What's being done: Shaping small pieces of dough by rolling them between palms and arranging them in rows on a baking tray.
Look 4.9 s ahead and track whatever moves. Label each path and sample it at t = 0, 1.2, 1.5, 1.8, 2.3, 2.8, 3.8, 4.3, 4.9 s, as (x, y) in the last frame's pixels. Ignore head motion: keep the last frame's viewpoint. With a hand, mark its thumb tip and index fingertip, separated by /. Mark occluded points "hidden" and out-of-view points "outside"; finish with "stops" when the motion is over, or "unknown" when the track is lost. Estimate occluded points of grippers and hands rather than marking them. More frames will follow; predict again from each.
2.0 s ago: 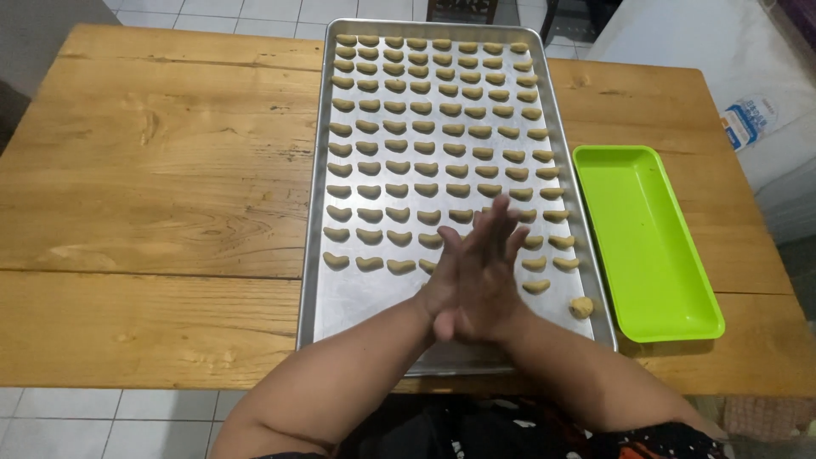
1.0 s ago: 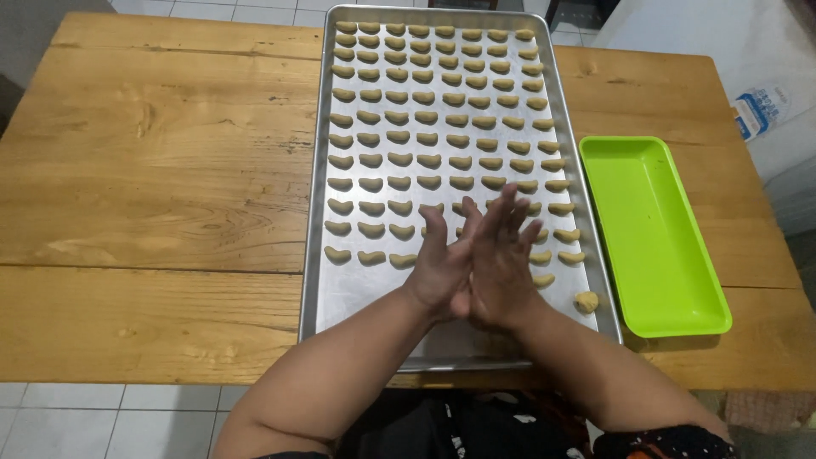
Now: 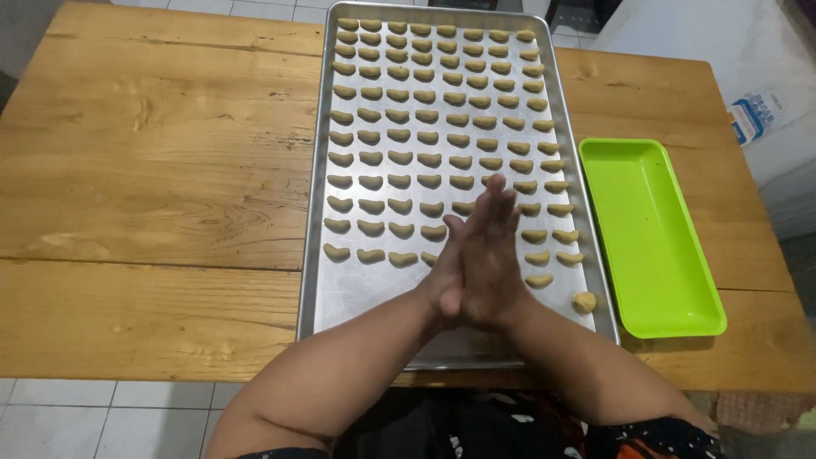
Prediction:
left hand: (440, 325)/(488, 192) (411, 203)/(495, 180) (431, 220)/(520, 176) (416, 207)/(505, 199) (427, 242)/(527, 168) (450, 209)/(532, 175) (416, 231)/(517, 198) (453, 235)/(526, 173) (424, 228)/(506, 180)
right hand: (451, 303)/(479, 198) (446, 305)/(499, 187) (465, 275)/(526, 173) (440, 336)/(483, 214) (462, 279)/(513, 178) (454, 294)/(510, 181) (443, 324)/(488, 204) (461, 273)/(523, 174) (444, 314)/(487, 199)

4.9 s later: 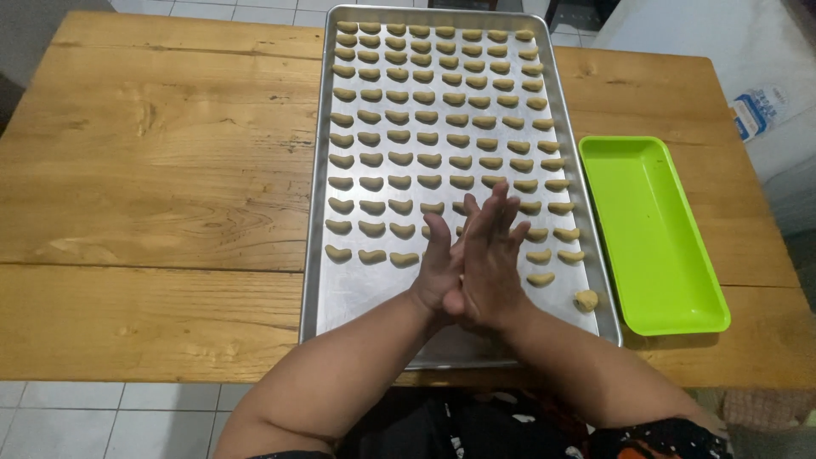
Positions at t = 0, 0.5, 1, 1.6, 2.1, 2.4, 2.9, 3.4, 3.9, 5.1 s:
small yellow dough piece: hidden (469, 265) (437, 274) (405, 282) stops
left hand: (425, 228)/(506, 180) (405, 207)/(487, 198) (468, 205)/(494, 203) (343, 159)/(358, 149) (386, 166)/(395, 156) (429, 179)/(440, 170) (478, 215)/(512, 222) (424, 231)/(513, 213) (446, 268)/(483, 183) (418, 207)/(484, 226)
right hand: (445, 313)/(487, 199) (465, 289)/(482, 248) (462, 282)/(455, 278) (418, 290)/(412, 278) (423, 295)/(423, 277) (485, 352)/(480, 343) (455, 285)/(460, 275) (448, 296)/(472, 202) (442, 290)/(466, 210) (428, 351)/(456, 238)

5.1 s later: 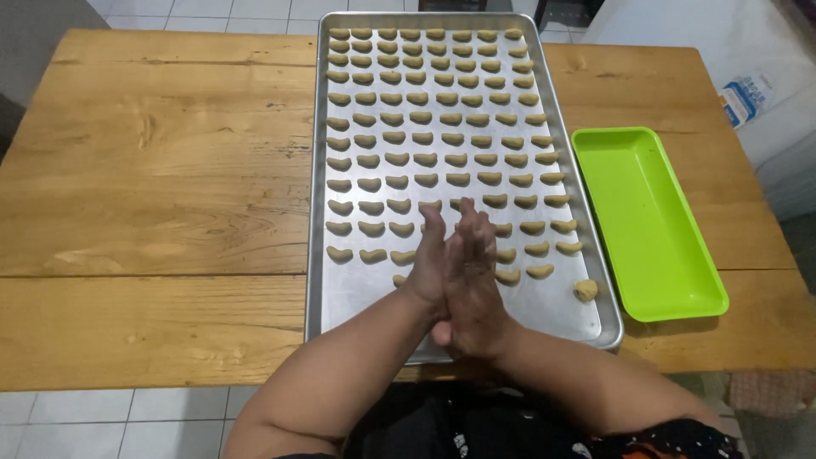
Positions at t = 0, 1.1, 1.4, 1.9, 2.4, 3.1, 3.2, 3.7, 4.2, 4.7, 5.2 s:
left hand: (415, 204)/(481, 220) (438, 213)/(507, 189) (442, 222)/(509, 196) (428, 301)/(504, 191) (429, 218)/(511, 209) (418, 216)/(500, 203) (440, 227)/(526, 191) (436, 216)/(522, 195) (419, 198)/(502, 184) (400, 189)/(482, 175) (411, 192)/(486, 185)
right hand: (430, 344)/(453, 232) (415, 368)/(464, 238) (440, 317)/(498, 199) (427, 372)/(468, 238) (456, 301)/(482, 195) (433, 355)/(467, 226) (470, 288)/(519, 191) (467, 276)/(523, 179) (434, 345)/(464, 216) (415, 329)/(441, 211) (446, 267)/(491, 172)

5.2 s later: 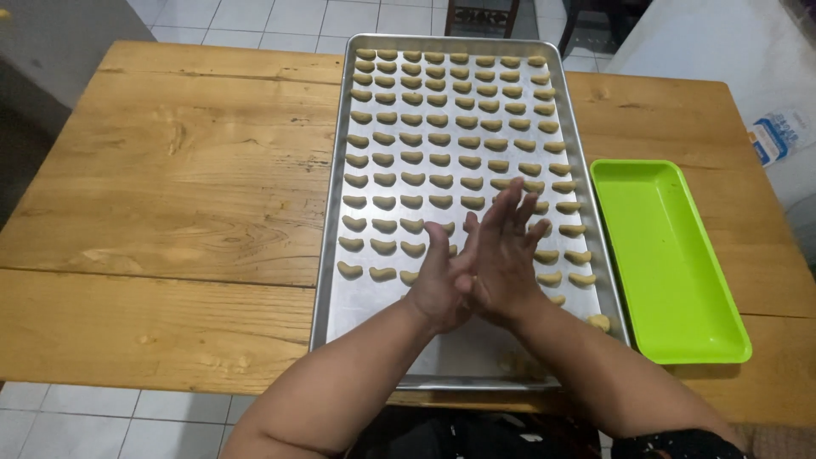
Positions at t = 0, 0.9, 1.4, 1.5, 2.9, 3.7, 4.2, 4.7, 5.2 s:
small yellow dough piece: hidden hidden hidden hidden hidden hidden hidden (456, 278) (470, 297)
left hand: (421, 215)/(498, 210) (421, 217)/(504, 215) (420, 203)/(507, 183) (413, 225)/(494, 203) (415, 282)/(499, 189) (428, 288)/(497, 187) (411, 217)/(502, 193) (397, 218)/(475, 204) (468, 242)/(473, 218)
right hand: (453, 291)/(503, 197) (450, 262)/(509, 186) (420, 351)/(456, 226) (436, 335)/(471, 219) (440, 317)/(486, 201) (442, 327)/(480, 212) (442, 302)/(478, 201) (458, 302)/(471, 264) (469, 298)/(463, 290)

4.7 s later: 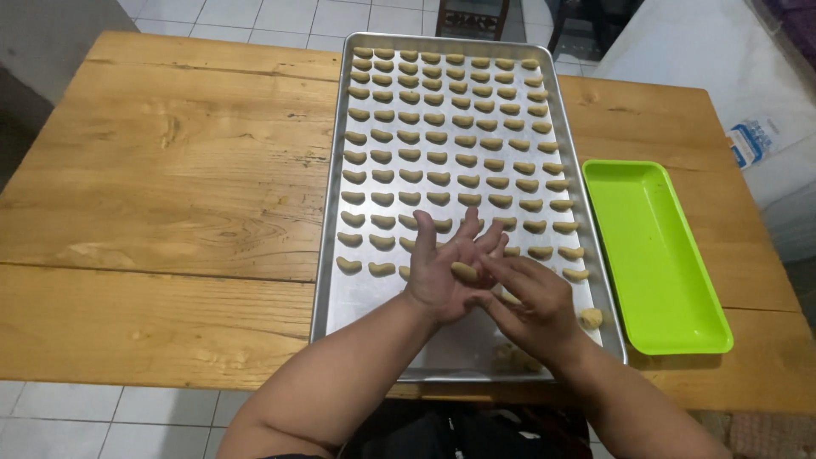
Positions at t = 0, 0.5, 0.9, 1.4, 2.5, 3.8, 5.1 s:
small yellow dough piece: (464, 270) (479, 288) (534, 288) (581, 288) (576, 292) stops
left hand: (404, 213)/(478, 202) (477, 235)/(476, 215) (518, 248)/(514, 249) (514, 229)/(508, 233) (511, 236)/(507, 230) (412, 208)/(477, 242) (434, 196)/(500, 195)
right hand: (463, 296)/(477, 258) (475, 291)/(470, 283) (494, 302)/(493, 302) (588, 300)/(584, 290) (498, 361)/(495, 346) (441, 348)/(448, 246) (461, 284)/(493, 192)

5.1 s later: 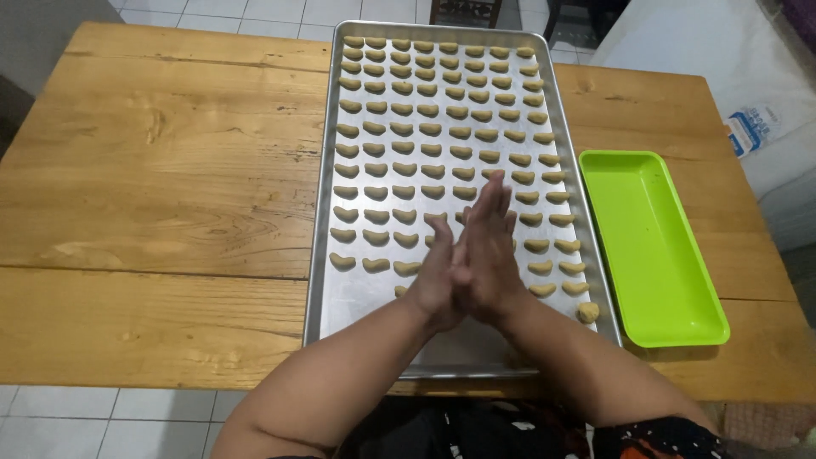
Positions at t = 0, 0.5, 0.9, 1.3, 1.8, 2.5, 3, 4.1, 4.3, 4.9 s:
left hand: (430, 193)/(498, 191) (448, 206)/(521, 201) (421, 210)/(498, 204) (466, 271)/(527, 193) (431, 220)/(523, 187) (442, 215)/(531, 199) (432, 221)/(513, 195) (442, 283)/(513, 191) (417, 216)/(501, 205) (442, 264)/(516, 186)
right hand: (458, 283)/(490, 188) (461, 283)/(510, 177) (461, 283)/(503, 182) (457, 300)/(509, 187) (437, 359)/(473, 224) (457, 297)/(512, 189) (422, 356)/(468, 237) (446, 311)/(501, 199) (443, 349)/(481, 221) (432, 356)/(473, 222)

